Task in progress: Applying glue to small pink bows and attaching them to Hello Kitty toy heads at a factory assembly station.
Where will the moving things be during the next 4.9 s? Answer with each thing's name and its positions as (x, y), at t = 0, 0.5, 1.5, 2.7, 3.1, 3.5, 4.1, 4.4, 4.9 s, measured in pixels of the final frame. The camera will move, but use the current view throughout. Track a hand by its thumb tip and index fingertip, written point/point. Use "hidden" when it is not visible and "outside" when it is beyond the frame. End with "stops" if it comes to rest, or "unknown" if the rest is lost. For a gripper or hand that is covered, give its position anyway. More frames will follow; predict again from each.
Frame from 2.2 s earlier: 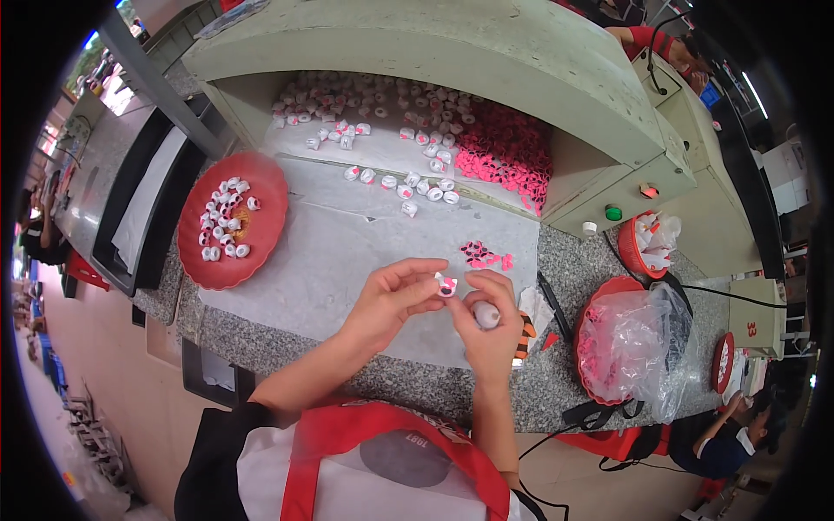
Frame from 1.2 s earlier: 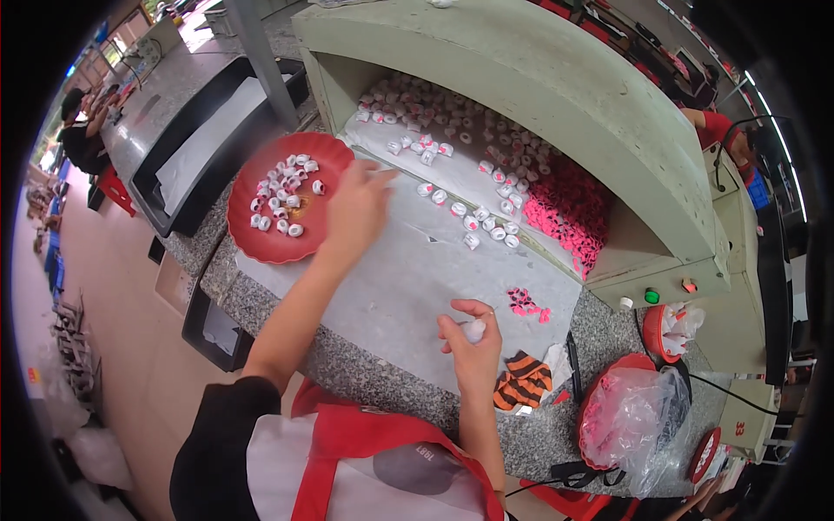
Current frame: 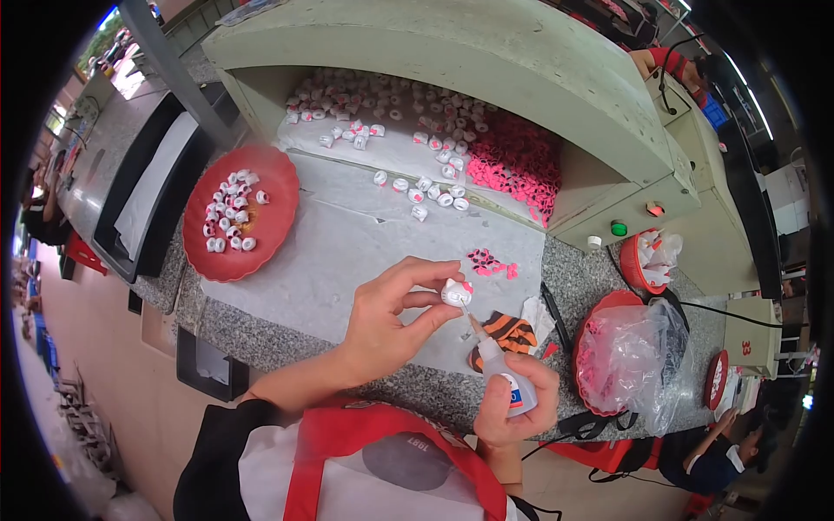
small glue bottle: (506, 382) (499, 377) (508, 375) (506, 334) (504, 339) (506, 330) (498, 338) (481, 318) (454, 312)
white Hello Kitty toy head: (456, 293) (456, 294) (452, 289) (453, 300) (461, 304) (462, 299) (449, 320) (435, 302) hidden
left hand: (449, 309)/(456, 269) (447, 308)/(459, 276) (445, 307)/(450, 268) (444, 312)/(454, 285) (449, 315)/(462, 292) (451, 307)/(463, 285) (436, 331)/(441, 310) (426, 314)/(430, 293) (309, 188)/(304, 169)
right hand: (493, 378)/(511, 356) (489, 368)/(504, 349) (498, 368)/(512, 351) (462, 313)/(473, 306) (460, 319)/(474, 304) (469, 313)/(476, 300) (453, 329)/(469, 314) (439, 310)/(451, 294) (419, 305)/(430, 295)

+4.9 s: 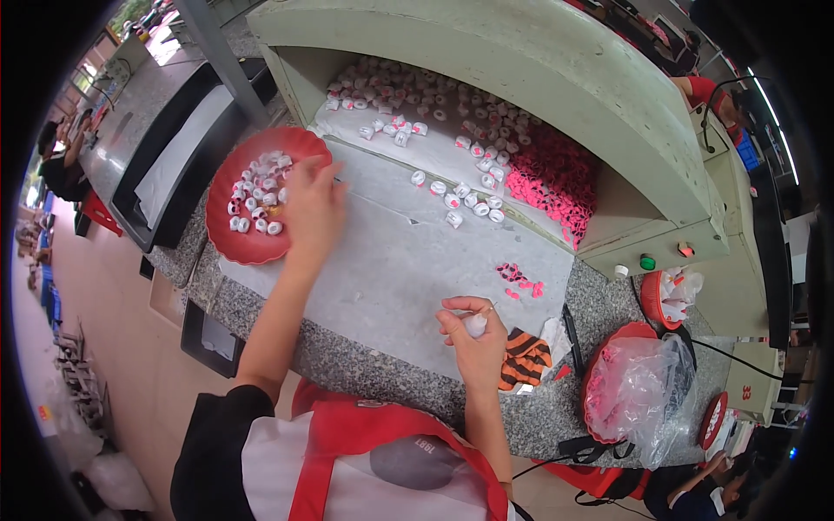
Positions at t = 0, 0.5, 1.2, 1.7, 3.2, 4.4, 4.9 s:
small glue bottle: (476, 324) (520, 341) (524, 395) (518, 397) (518, 301) (531, 357) (530, 355)
white Hello Kitty toy head: (418, 178) (483, 284) (484, 309) (482, 310) (469, 292) (489, 324) (493, 329)
left hand: (338, 179)/(336, 160) (470, 289)/(488, 257) (472, 323)/(482, 290) (470, 323)/(481, 292) (462, 310)/(471, 281) (471, 333)/(489, 311) (478, 333)/(497, 321)
right hand: (441, 314)/(453, 305) (497, 341)/(533, 314) (511, 389)/(532, 375) (504, 386)/(528, 372) (514, 296)/(525, 287) (492, 336)/(509, 330) (490, 341)/(505, 326)

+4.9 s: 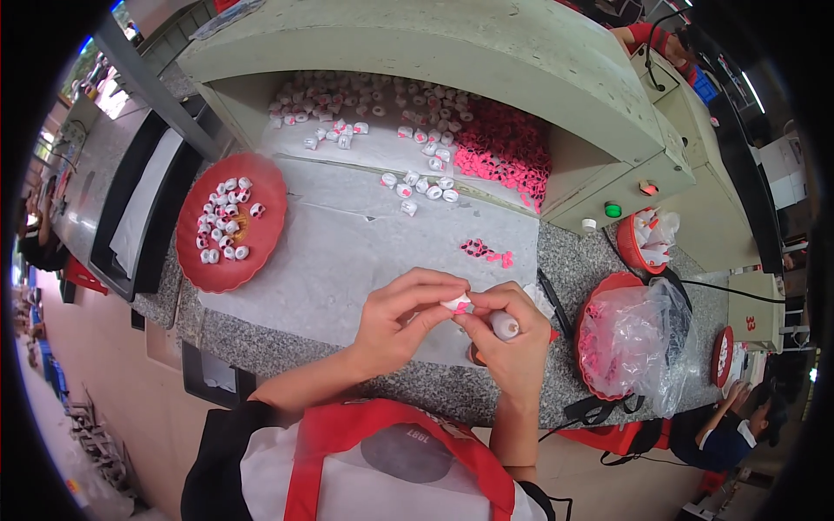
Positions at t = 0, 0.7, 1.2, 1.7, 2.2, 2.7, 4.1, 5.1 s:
small glue bottle: (504, 326) (490, 334) (498, 319) (503, 326) (486, 318) (473, 311) (498, 366) (504, 372)
white Hello Kitty toy head: (457, 305) (443, 294) (451, 300) (458, 302) hidden hidden hidden hidden
white Hello Kitty toy head: (409, 207) (409, 207) (409, 207) (409, 207) (409, 207) (403, 200) (442, 291) (443, 294)
left hand: (446, 312)/(462, 297) (437, 305)/(444, 282) (438, 305)/(451, 284) (441, 300)/(447, 282) (409, 299)/(413, 276) (407, 217)/(416, 204) (439, 307)/(448, 269) (439, 308)/(446, 273)
right hand: (461, 319)/(472, 301) (454, 310)/(467, 307) (456, 313)/(465, 293) (458, 315)/(474, 284) (425, 292)/(431, 285) (451, 311)/(466, 286) (481, 362)/(501, 338) (487, 367)/(505, 347)

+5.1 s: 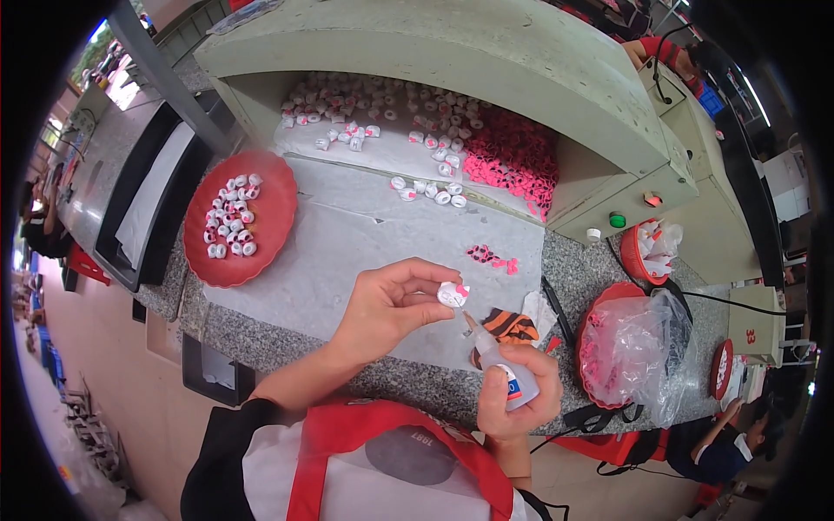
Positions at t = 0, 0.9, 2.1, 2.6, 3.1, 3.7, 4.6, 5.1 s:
small glue bottle: (508, 374) (507, 370) (491, 369) (516, 299) (514, 313) (509, 330) (478, 369) (472, 317)
white Hello Kitty toy head: (452, 294) (447, 294) hidden (433, 285) (441, 291) (460, 315) (439, 341) (426, 308)
small pink and black bow: hidden hidden hidden hidden (475, 296) (458, 323) (442, 348) hidden
right hand: (491, 368)/(510, 350) (489, 366)/(506, 347) (474, 368)/(490, 344) (507, 300)/(509, 287) (481, 298)/(484, 292) (467, 321)/(480, 312) (437, 356)/(448, 342) (428, 311)/(437, 304)

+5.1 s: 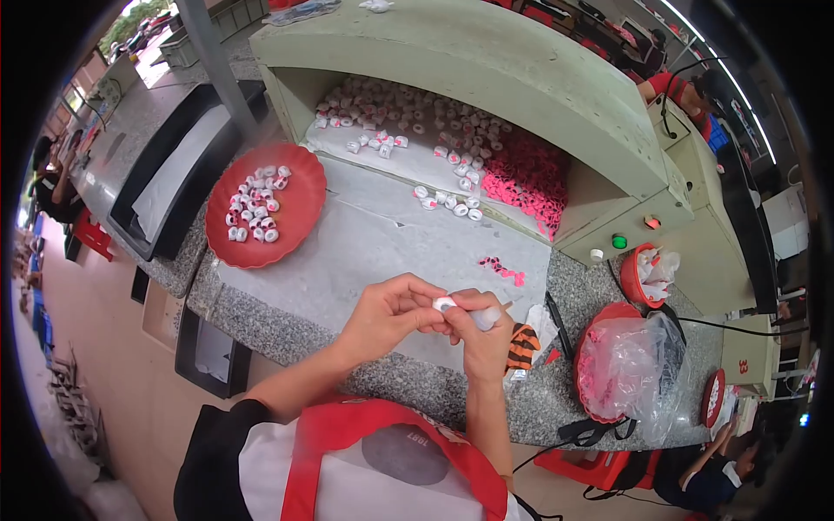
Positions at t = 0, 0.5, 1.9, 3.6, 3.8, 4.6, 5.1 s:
small glue bottle: (486, 317) (467, 309) (508, 366) (513, 376) (520, 329) (498, 324) (497, 327)
white Hello Kitty toy head: (430, 203) hidden (461, 296) (463, 301) (446, 289) (455, 289) (458, 299)
left hand: (435, 313)/(441, 295) (395, 203)/(400, 186) (460, 312)/(464, 281) (455, 317)/(461, 286) (443, 305)/(448, 277) (451, 303)/(457, 276) (448, 306)/(462, 283)
right hand: (446, 308)/(455, 302) (440, 299)/(447, 294) (496, 363)/(512, 348) (502, 369)/(517, 350) (512, 330)/(523, 314) (464, 304)/(471, 297) (461, 309)/(472, 298)

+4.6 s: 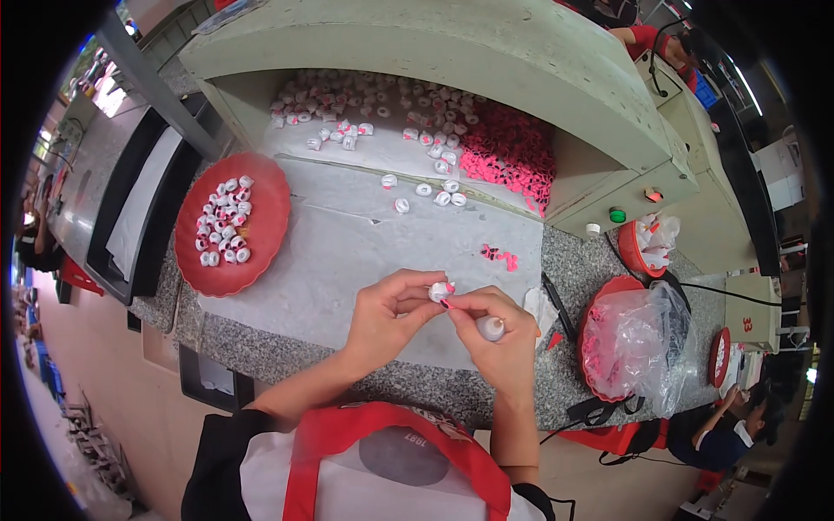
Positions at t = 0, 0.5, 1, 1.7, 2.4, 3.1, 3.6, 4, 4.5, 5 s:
small glue bottle: (491, 327) (490, 330) (505, 312) (488, 307) (491, 316) (466, 318) (492, 324) (510, 380) (514, 378) (502, 382)
white Hello Kitty toy head: (440, 292) (445, 302) (453, 304) (441, 289) (444, 309) hidden hidden hidden hidden hidden
white Hello Kitty toy head: (401, 206) (401, 206) (401, 206) (401, 206) (401, 206) (401, 206) (418, 262) (442, 295) (454, 303) (450, 306)
left hand: (438, 308)/(441, 277) (435, 313)/(447, 286) (443, 313)/(460, 288) (432, 292)/(441, 273) (437, 319)/(438, 296) (372, 214)/(373, 191) (404, 263)/(419, 239) (437, 311)/(446, 279) (446, 318)/(449, 282) (444, 320)/(444, 288)
right hand: (452, 309)/(459, 300) (449, 315)/(460, 301) (462, 309)/(470, 290) (450, 303)/(452, 287) (449, 314)/(456, 300) (435, 311)/(437, 301) (475, 326)/(493, 304) (497, 379)/(517, 357) (498, 376)/(518, 352) (484, 377)/(504, 358)

